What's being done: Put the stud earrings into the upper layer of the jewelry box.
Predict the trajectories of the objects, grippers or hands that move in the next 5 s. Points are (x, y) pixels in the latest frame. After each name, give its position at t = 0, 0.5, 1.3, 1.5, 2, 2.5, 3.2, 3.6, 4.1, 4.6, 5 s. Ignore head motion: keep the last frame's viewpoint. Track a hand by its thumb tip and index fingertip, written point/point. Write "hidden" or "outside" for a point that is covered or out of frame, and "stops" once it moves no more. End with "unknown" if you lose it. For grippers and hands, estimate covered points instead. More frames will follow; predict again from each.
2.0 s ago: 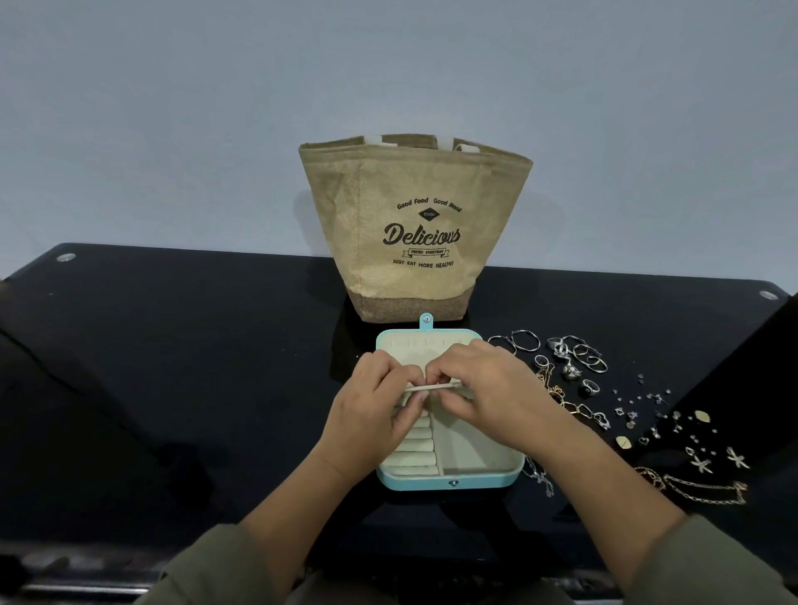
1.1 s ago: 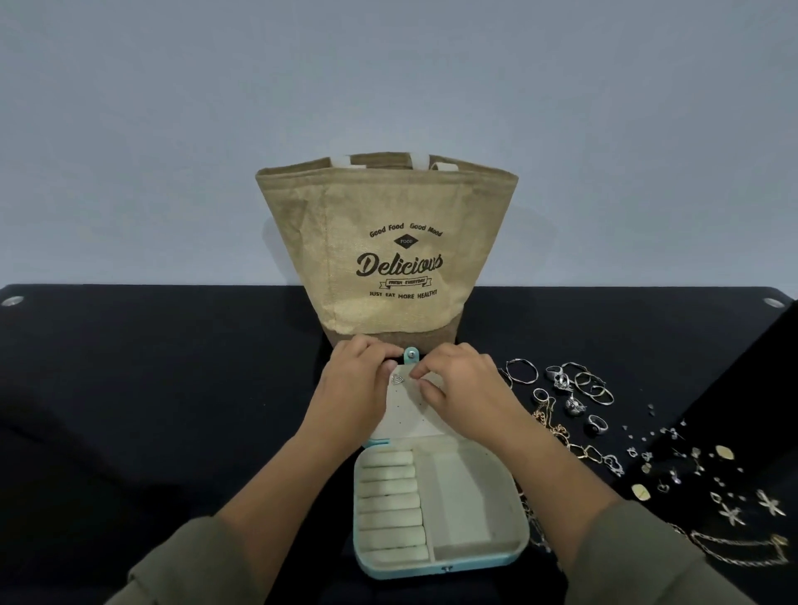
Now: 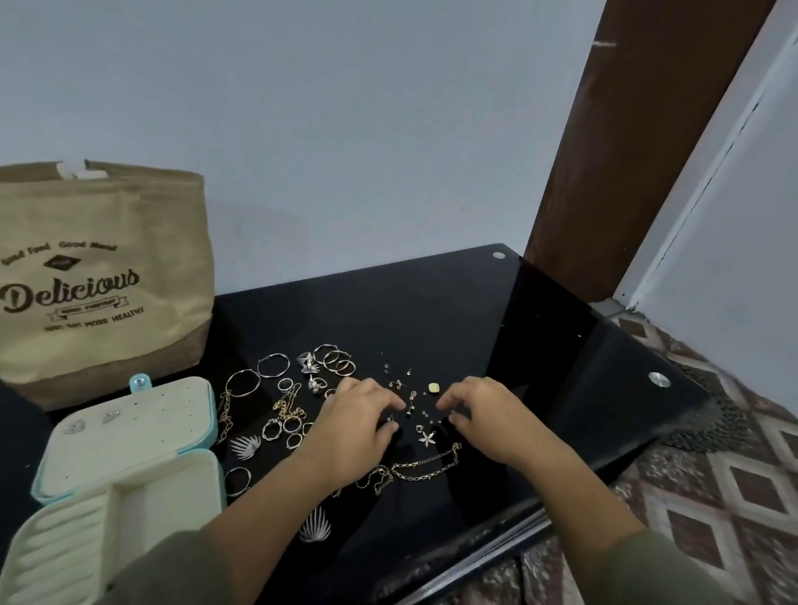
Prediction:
cream perforated earring panel: (125, 435) (125, 435) (125, 435) (125, 435) (125, 435) (125, 435) (109, 437) (103, 434) (108, 434) (96, 435) (78, 467)
small gold stud earring: hidden hidden hidden (216, 404) (50, 454) hidden hidden hidden hidden hidden hidden
left hand: (400, 415)/(408, 394) (433, 419)/(434, 411) (308, 391)/(323, 381) (203, 408)/(216, 403) (39, 447)/(59, 457) (36, 437)/(50, 452) (49, 430)/(51, 452) (38, 430)/(46, 447) (43, 425)/(16, 452) (34, 435)/(10, 429) (2, 489)/outside
right hand: (450, 411)/(434, 405) (433, 409)/(427, 406) (333, 392)/(335, 393) (235, 400)/(239, 402) (86, 437)/(91, 443) (97, 416)/(90, 426) (86, 396)/(64, 403) (76, 394)/(53, 401) (72, 397)/(54, 405) (37, 390)/(32, 401) outside

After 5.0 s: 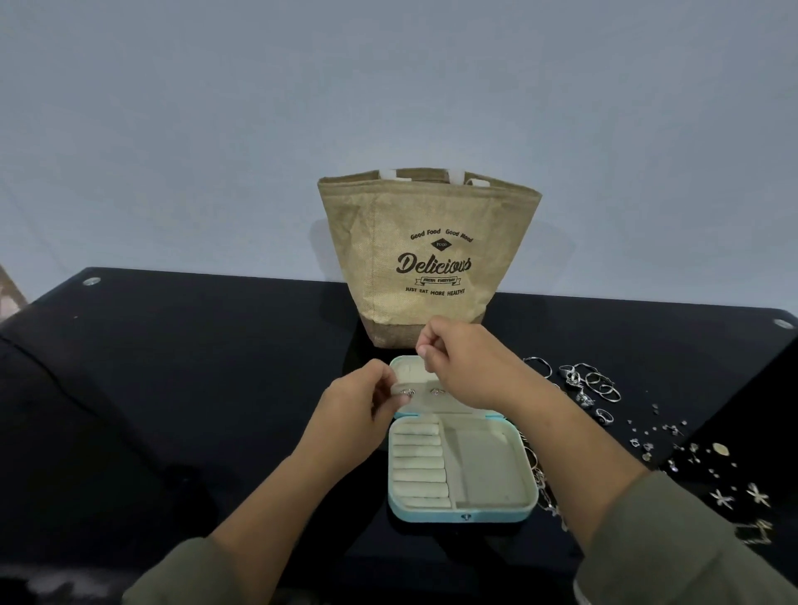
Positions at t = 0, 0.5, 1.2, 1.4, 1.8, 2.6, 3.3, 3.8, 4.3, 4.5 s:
cream perforated earring panel: (444, 398) (436, 429) (434, 430) (435, 428) (440, 424) (434, 421) (433, 378) stops
left hand: (404, 395)/(396, 392) (391, 429)/(393, 422) (395, 428)/(395, 420) (397, 426)/(395, 420) (400, 422)/(400, 415) (409, 416)/(406, 412) (390, 366)/(401, 360) (417, 370)/(409, 351) (558, 413)/(564, 404) (634, 433)/(641, 422)
right hand: (420, 344)/(418, 352) (412, 404)/(410, 412) (409, 408)/(410, 416) (407, 411)/(409, 421) (410, 407)/(414, 413) (421, 424)/(408, 413) (436, 360)/(433, 357) (441, 393)/(438, 389) (563, 415)/(557, 412) (649, 437)/(640, 433)

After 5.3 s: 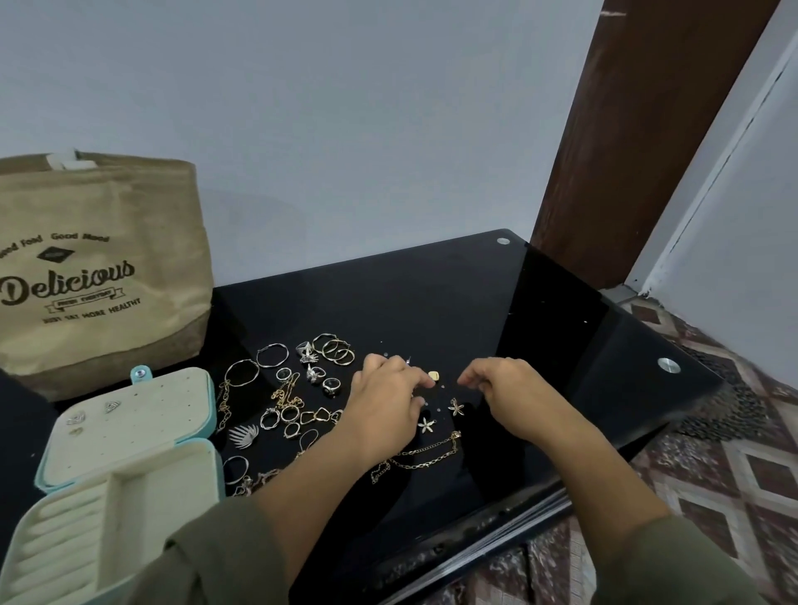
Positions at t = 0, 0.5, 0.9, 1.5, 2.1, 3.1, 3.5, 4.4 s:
left hand: (423, 388)/(434, 370) (360, 377)/(381, 351) (348, 366)/(375, 362) (373, 388)/(379, 386) (363, 393)/(364, 383) (358, 372)/(368, 373) (350, 378)/(353, 381) (348, 382)/(358, 379)
right hand: (491, 387)/(456, 381) (467, 380)/(445, 372) (419, 372)/(407, 363) (378, 386)/(370, 384) (361, 393)/(358, 388) (358, 374)/(358, 374) (358, 374)/(355, 384) (375, 410)/(378, 406)

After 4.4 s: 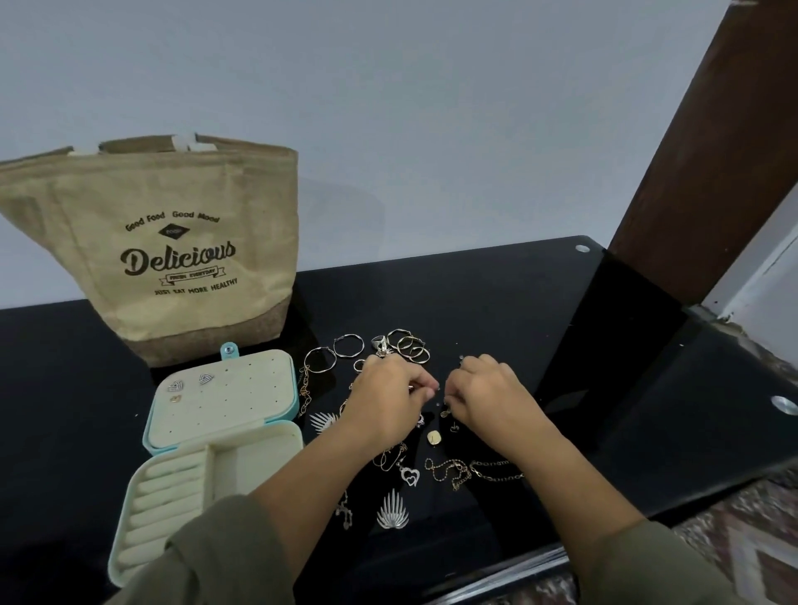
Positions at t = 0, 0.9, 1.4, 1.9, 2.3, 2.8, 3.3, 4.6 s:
left hand: (431, 382)/(441, 380) (442, 389)/(442, 390) (435, 372)/(446, 366) (458, 366)/(484, 359) (417, 337)/(443, 332) (406, 364)/(423, 364) (374, 368)/(392, 366) (448, 381)/(453, 386)
right hand: (452, 414)/(458, 410) (510, 377)/(501, 377) (512, 377)/(504, 374) (542, 361)/(521, 360) (535, 372)/(522, 371) (526, 421)/(527, 409) (477, 399)/(475, 399) (494, 371)/(487, 370)

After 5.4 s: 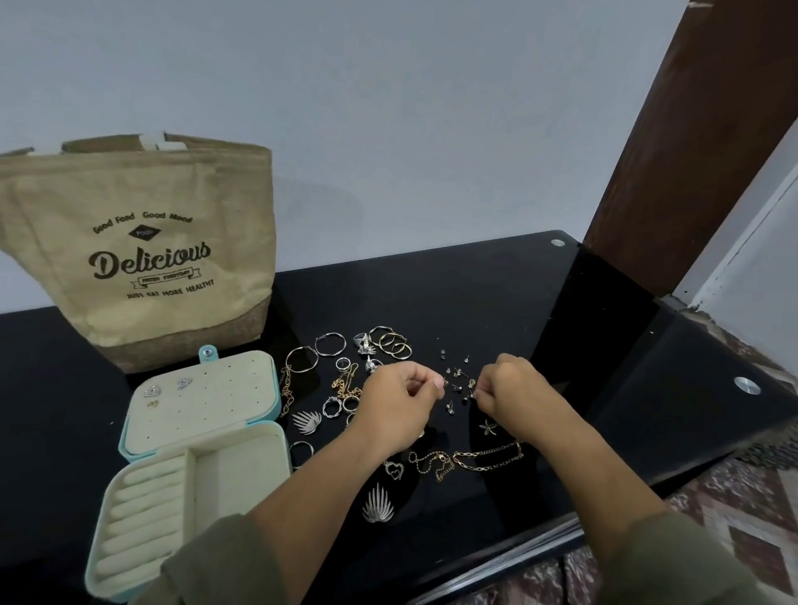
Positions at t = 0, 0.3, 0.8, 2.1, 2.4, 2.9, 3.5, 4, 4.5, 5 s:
cream perforated earring panel: (201, 400) (201, 400) (201, 400) (192, 397) (190, 395) (179, 413) (186, 473) (173, 476) (177, 473) (179, 453)
small gold stud earring: (443, 385) (337, 380) (154, 399) hidden (169, 390) hidden hidden hidden hidden hidden
left hand: (438, 378)/(444, 387) (331, 375)/(336, 388) (141, 390)/(146, 397) (159, 385)/(153, 389) (161, 384)/(119, 358) (137, 421)/(99, 423) (125, 478)/(90, 493) (121, 473)/(78, 492) (123, 473)/(83, 491) (129, 464)/(114, 452)
right hand: (475, 385)/(480, 391) (363, 369)/(368, 374) (175, 378)/(183, 385) (165, 353)/(162, 364) (153, 348)/(152, 360) (117, 364)/(115, 379) (137, 455)/(139, 466) (143, 453)/(147, 462) (140, 454)/(147, 462) (135, 426)/(148, 436)

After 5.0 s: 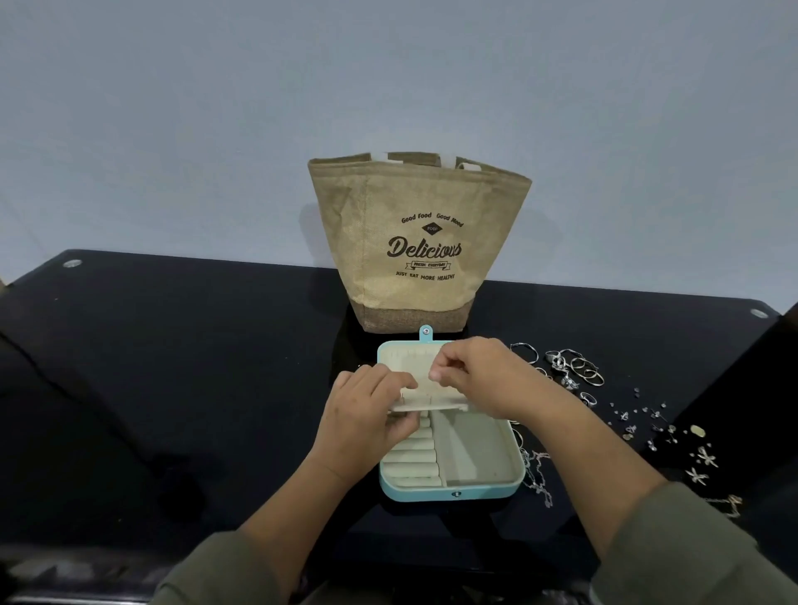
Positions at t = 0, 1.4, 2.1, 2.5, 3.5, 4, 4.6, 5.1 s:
cream perforated earring panel: (439, 403) (433, 366) stops
cream and gold square earring: (621, 453) (621, 453) (621, 453) (621, 453) (624, 453) (626, 454) (632, 437) hidden
left hand: (414, 399)/(409, 387) (396, 365)/(399, 338) (395, 339)/(404, 318) (391, 356)/(395, 345) (578, 399)/(589, 388) (635, 447)/(641, 441) (635, 440)/(632, 439) (623, 421)/(634, 416)
right hand: (430, 372)/(433, 383) (437, 359)/(442, 341) (441, 346)/(433, 339) (438, 370)/(431, 360) (584, 409)/(573, 397) (684, 445)/(662, 431) (662, 415)/(648, 402) (635, 398)/(627, 394)

